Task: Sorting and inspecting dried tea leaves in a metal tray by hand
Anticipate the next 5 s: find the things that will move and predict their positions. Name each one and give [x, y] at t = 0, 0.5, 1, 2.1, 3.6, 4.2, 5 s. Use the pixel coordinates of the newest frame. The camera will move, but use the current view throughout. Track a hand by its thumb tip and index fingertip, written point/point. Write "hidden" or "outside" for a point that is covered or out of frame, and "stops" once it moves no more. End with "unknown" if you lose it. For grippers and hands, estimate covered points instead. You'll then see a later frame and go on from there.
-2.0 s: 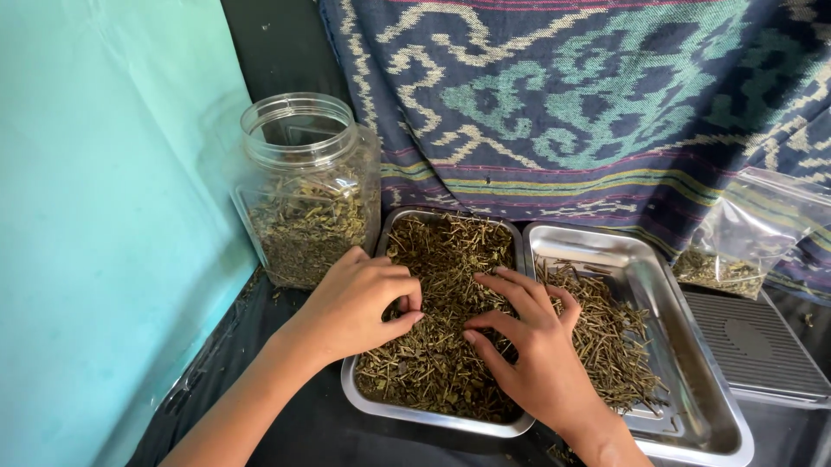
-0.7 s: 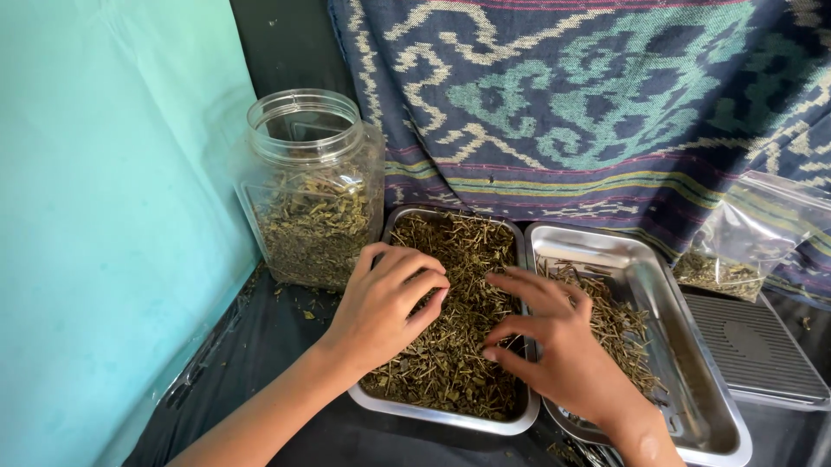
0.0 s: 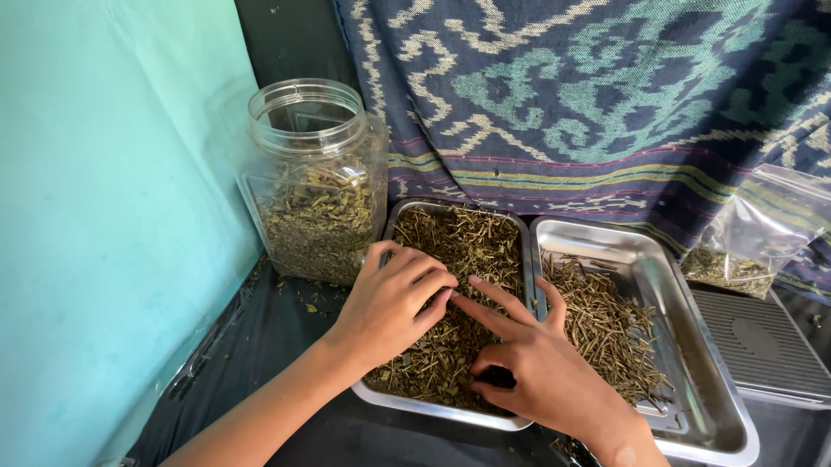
left hand: [450, 293]/[453, 284] [449, 292]/[451, 287] [448, 291]/[450, 285] [476, 334]/[478, 319] [446, 268]/[437, 268] [452, 330]/[436, 344] [454, 296]/[453, 282]
right hand: [471, 390]/[485, 386] [480, 387]/[486, 388] [460, 401]/[445, 390] [489, 324]/[477, 317] [507, 304]/[501, 292] [499, 311]/[492, 298] [488, 351]/[489, 340]

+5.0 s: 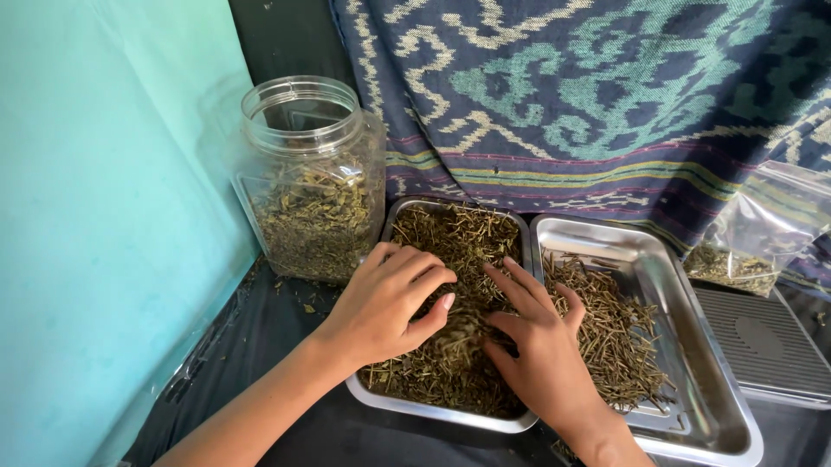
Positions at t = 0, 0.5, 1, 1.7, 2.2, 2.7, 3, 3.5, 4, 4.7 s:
thin dried tea stem: hidden hidden hidden [481, 319] [476, 311] [566, 280] hidden hidden hidden hidden
left hand: [453, 294]/[452, 280] [458, 303]/[457, 290] [458, 303]/[454, 289] [480, 332]/[471, 315] [468, 307]/[460, 314] [455, 317]/[439, 315] [453, 321]/[437, 323] [470, 317]/[453, 321] [450, 293]/[441, 298] [425, 283]/[441, 280]
right hand: [487, 350]/[489, 339] [503, 327]/[508, 326] [487, 371]/[482, 366] [490, 328]/[488, 325] [491, 317]/[486, 316] [572, 285]/[580, 291] [560, 293]/[570, 290] [478, 328]/[480, 323] [573, 280]/[580, 284] [513, 337]/[509, 338]

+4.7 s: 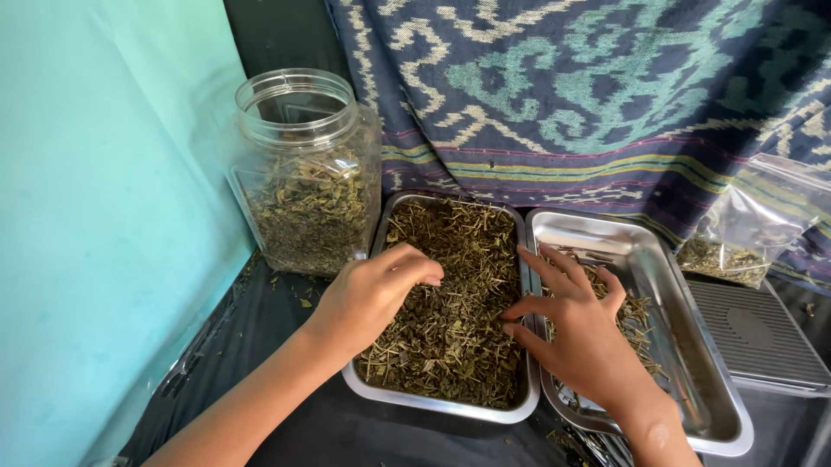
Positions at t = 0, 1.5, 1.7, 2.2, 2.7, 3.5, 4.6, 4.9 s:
small dried tea leaf: hidden hidden hidden [468, 303] [298, 90] hidden hidden hidden
left hand: [420, 277]/[437, 274] [485, 338]/[483, 309] [488, 333]/[474, 310] [468, 304]/[460, 297] [291, 91]/[292, 99] [442, 281]/[439, 278] [481, 335]/[482, 302] [480, 326]/[480, 308]
right hand: [509, 330]/[505, 331] [492, 315]/[488, 310] [481, 322]/[473, 318] [488, 312]/[467, 300] [493, 303]/[475, 298] [453, 367]/[446, 342] [478, 326]/[467, 313] [476, 329]/[465, 318]

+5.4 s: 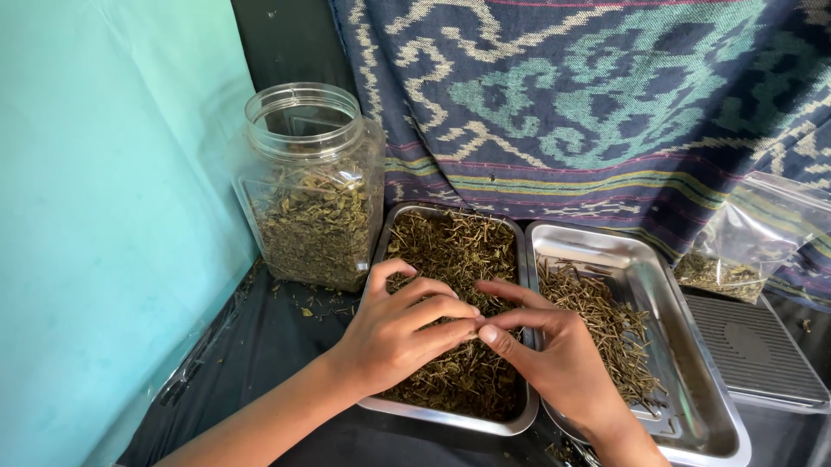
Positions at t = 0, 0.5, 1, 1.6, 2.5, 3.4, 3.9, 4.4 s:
small dried tea leaf: [479, 324] [296, 102] hidden hidden hidden hidden hidden hidden
left hand: [479, 325]/[478, 324] [297, 103]/[307, 99] [303, 117]/[288, 85] [389, 198]/[394, 203] [428, 301]/[431, 291] [427, 308]/[429, 316] [437, 323]/[449, 313] [445, 317]/[450, 302]
right hand: [480, 332]/[468, 326] [492, 318]/[476, 314] [489, 323]/[470, 317] [477, 332]/[476, 315] [464, 351]/[466, 334] [493, 317]/[489, 303] [487, 320]/[480, 306] [481, 328]/[485, 287]

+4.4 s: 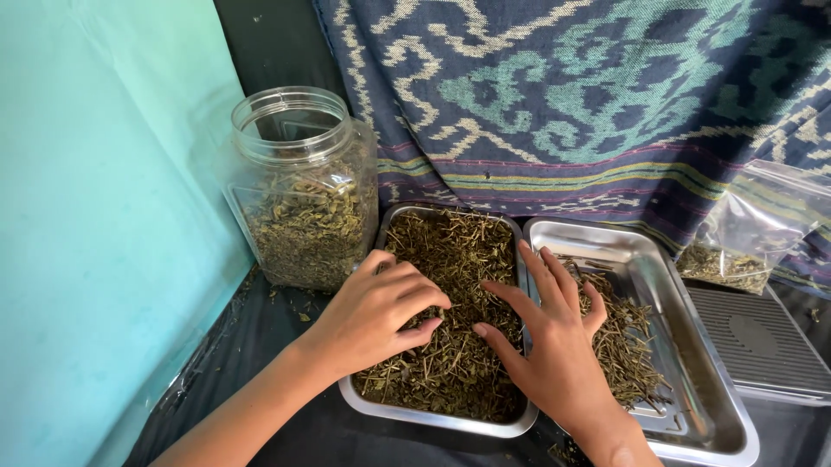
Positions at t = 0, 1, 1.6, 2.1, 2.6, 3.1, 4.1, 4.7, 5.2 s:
left hand: [441, 319]/[446, 304] [417, 269]/[418, 263] [443, 314]/[450, 309] [451, 321]/[450, 317] [464, 335]/[456, 332] [463, 326]/[455, 331] [426, 308]/[446, 294] [447, 320]/[445, 317] [433, 365]/[406, 345]
right hand: [478, 329]/[481, 288] [479, 327]/[477, 300] [483, 343]/[479, 340] [481, 344]/[477, 340] [473, 338]/[473, 335] [474, 338]/[468, 330] [475, 335]/[470, 329] [578, 289]/[581, 281] [533, 304]/[528, 297]

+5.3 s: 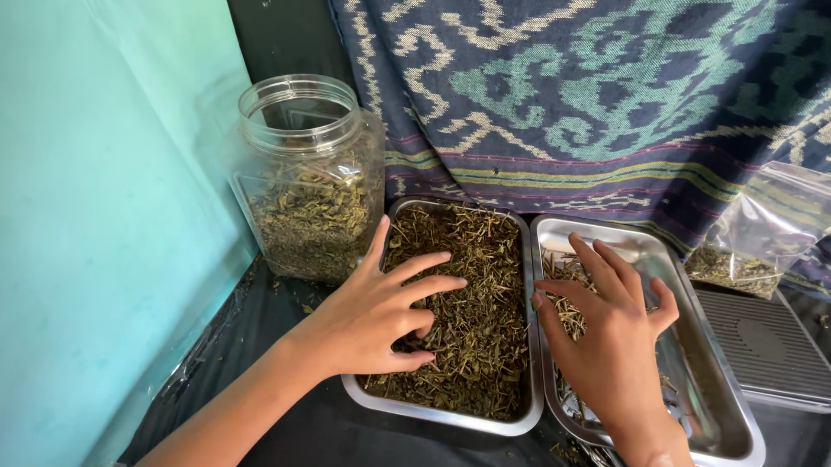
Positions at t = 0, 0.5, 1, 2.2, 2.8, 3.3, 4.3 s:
thin dried tea stem: hidden hidden hidden [466, 310] [558, 276] hidden hidden
left hand: [434, 359]/[410, 341] [437, 353]/[435, 328] [439, 337]/[432, 335] [457, 315]/[461, 311] [445, 301]/[442, 297] [446, 304]/[445, 301] [464, 323]/[468, 292]
right hand: [539, 301]/[536, 294] [520, 311]/[514, 298] [479, 276]/[471, 263] [475, 315]/[466, 320] [560, 285]/[563, 284] [520, 292]/[512, 273] [484, 309]/[479, 303]

